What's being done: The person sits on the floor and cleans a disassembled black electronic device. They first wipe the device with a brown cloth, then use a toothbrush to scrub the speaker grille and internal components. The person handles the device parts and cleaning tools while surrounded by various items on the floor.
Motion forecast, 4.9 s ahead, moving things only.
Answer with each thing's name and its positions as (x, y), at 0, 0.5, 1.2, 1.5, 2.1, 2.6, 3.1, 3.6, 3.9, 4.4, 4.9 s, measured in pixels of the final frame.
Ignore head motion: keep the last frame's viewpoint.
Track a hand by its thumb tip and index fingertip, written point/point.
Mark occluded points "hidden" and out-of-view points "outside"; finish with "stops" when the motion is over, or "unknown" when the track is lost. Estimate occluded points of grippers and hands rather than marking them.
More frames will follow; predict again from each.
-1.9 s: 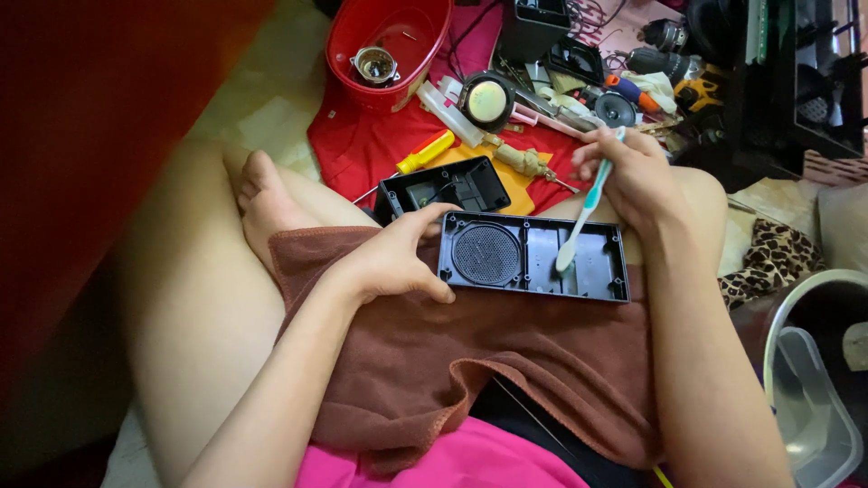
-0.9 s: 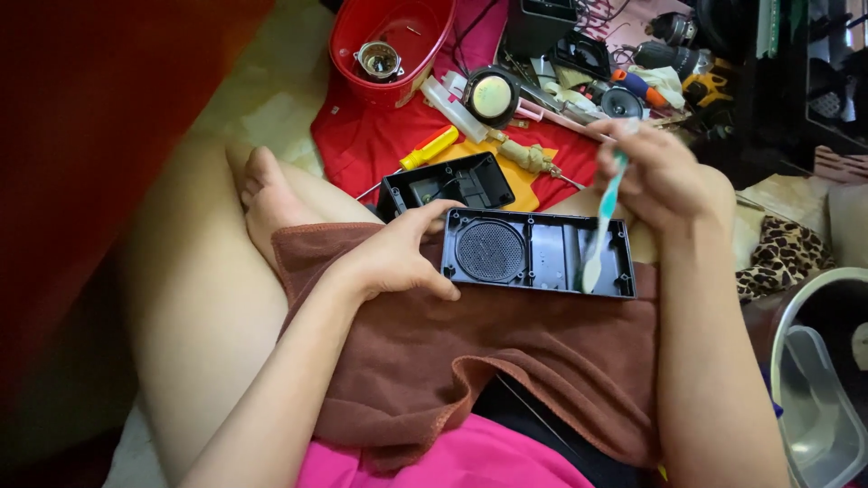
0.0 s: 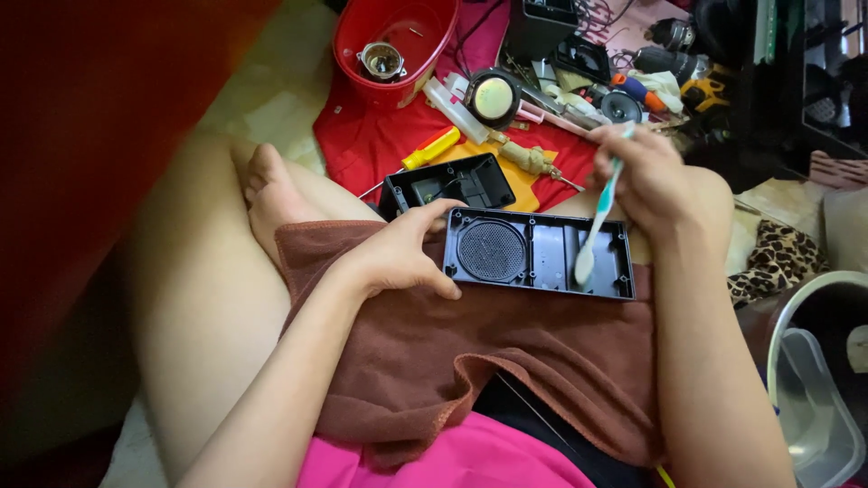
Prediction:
white and teal toothbrush: (605, 202) (613, 193) (595, 182) (602, 175) (635, 176) (603, 188) (614, 220) (608, 160) (523, 183) (528, 195) (523, 185)
right hand: (606, 133)/(594, 133) (622, 127)/(615, 121) (632, 119)/(618, 118) (644, 122)/(635, 119) (678, 105)/(653, 106) (647, 125)/(628, 119) (619, 147)/(600, 140) (658, 105)/(646, 103) (551, 123)/(551, 131) (552, 130)/(550, 140) (555, 118)/(540, 143)

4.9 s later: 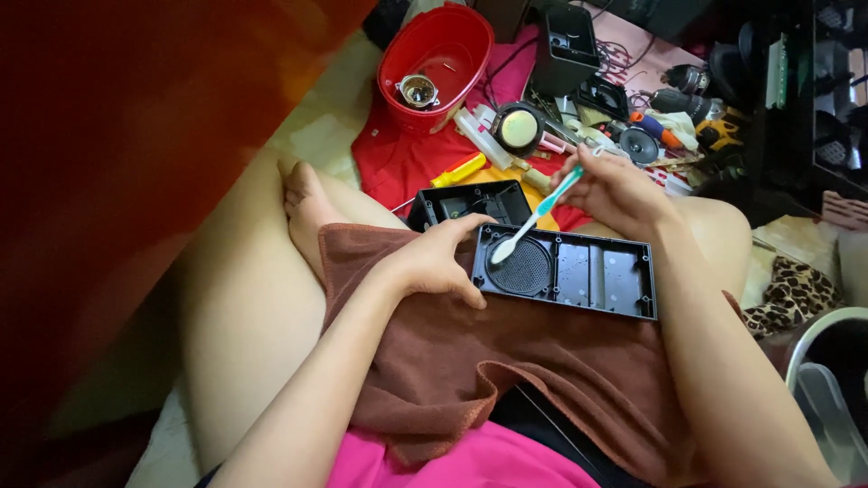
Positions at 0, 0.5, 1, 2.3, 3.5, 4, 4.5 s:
white and teal toothbrush: (547, 205) (567, 217) (560, 224) (551, 215) (561, 216) (557, 214) (553, 209)

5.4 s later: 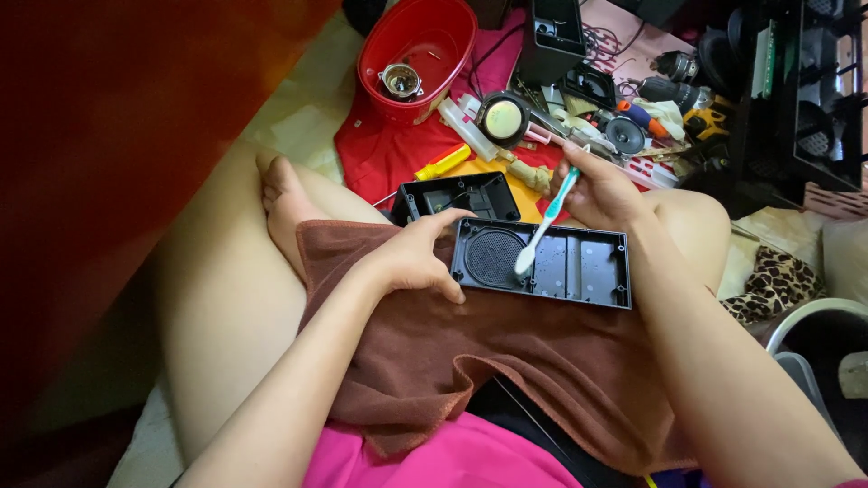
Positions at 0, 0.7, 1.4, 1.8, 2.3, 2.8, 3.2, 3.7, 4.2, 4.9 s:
black speaker front panel with grille: (541, 263) (540, 263) (542, 264) (542, 263) (542, 263) (541, 263) (540, 263) (541, 263) (553, 250) (553, 252)
white and teal toothbrush: (553, 209) (551, 208) (548, 199) (541, 198) (548, 200) (549, 209) (532, 199) (540, 210) (533, 197) (527, 196)
left hand: (459, 300)/(475, 217) (461, 301)/(474, 217) (460, 301)/(474, 216) (464, 302)/(476, 214) (461, 300)/(474, 217) (461, 301)/(475, 217) (462, 301)/(476, 218) (459, 301)/(475, 218) (478, 267)/(483, 211) (478, 269)/(482, 214)
right hand: (569, 136)/(565, 169) (567, 134)/(564, 168) (577, 133)/(575, 162) (572, 134)/(566, 161) (576, 134)/(567, 166) (569, 138)/(563, 171) (563, 136)/(556, 166) (563, 135)/(555, 170) (574, 135)/(548, 164) (571, 136)/(544, 166)

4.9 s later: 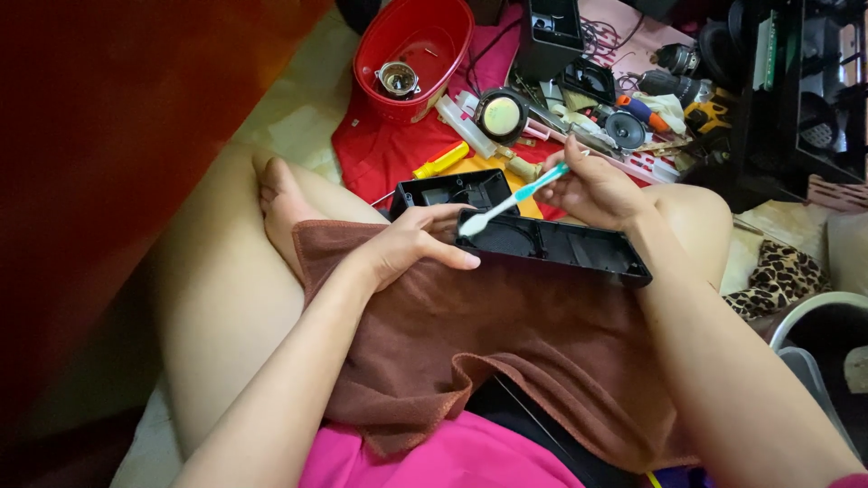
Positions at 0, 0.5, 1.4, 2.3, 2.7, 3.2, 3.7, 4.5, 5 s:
white and teal toothbrush: (525, 192) (520, 201) (544, 206) (534, 206) (541, 204) (530, 199) (547, 201) (522, 210) (528, 197)
left hand: (475, 266)/(480, 211) (476, 273)/(479, 207) (469, 276)/(475, 204) (469, 278)/(476, 207) (467, 280)/(475, 207) (468, 278)/(476, 206) (469, 276)/(475, 202) (466, 281)/(474, 204) (462, 275)/(469, 203)
right hand: (568, 131)/(542, 162) (561, 137)/(537, 174) (563, 135)/(553, 174) (551, 143)/(545, 175) (559, 140)/(553, 175) (558, 132)/(547, 168) (569, 131)/(559, 172) (559, 141)/(535, 182) (573, 129)/(544, 173)

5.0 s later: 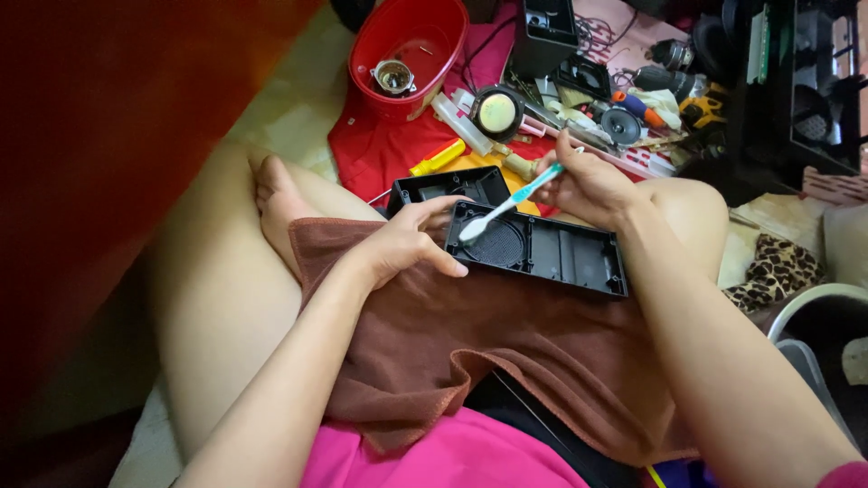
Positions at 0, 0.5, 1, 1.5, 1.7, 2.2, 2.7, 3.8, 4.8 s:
black speaker front panel with grille: (536, 249) (534, 249) (536, 248) (522, 294) (505, 307) (505, 283) (508, 281) (530, 291) (530, 290)
white and teal toothbrush: (522, 194) (541, 206) (571, 196) (602, 187) (561, 163) (545, 208) (564, 196) (588, 224) (551, 211)
left hand: (458, 272)/(463, 201) (463, 275)/(471, 199) (464, 276)/(472, 198) (446, 201)/(472, 213) (472, 215)/(478, 246) (471, 188)/(475, 231) (480, 197)/(475, 239) (465, 213)/(463, 242) (462, 214)/(463, 242)
right hand: (566, 125)/(538, 169) (572, 122)/(558, 182) (598, 113)/(588, 171) (626, 107)/(611, 163) (614, 103)/(580, 149) (567, 143)/(560, 185) (599, 130)/(586, 174) (588, 141)/(568, 174) (569, 139)/(570, 174)

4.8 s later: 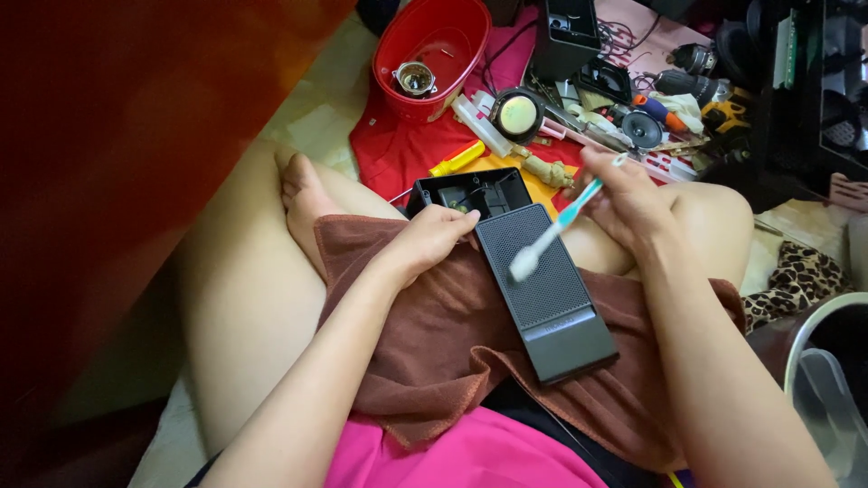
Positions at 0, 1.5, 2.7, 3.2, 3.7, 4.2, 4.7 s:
white and teal toothbrush: (568, 214) (575, 204) (574, 212) (558, 211) (551, 218) (540, 207) (567, 204)
right hand: (589, 142)/(588, 178) (616, 139)/(596, 142) (605, 141)/(576, 139) (599, 146)/(572, 141) (585, 155)/(566, 150) (585, 155)/(568, 152) (605, 148)/(591, 146)

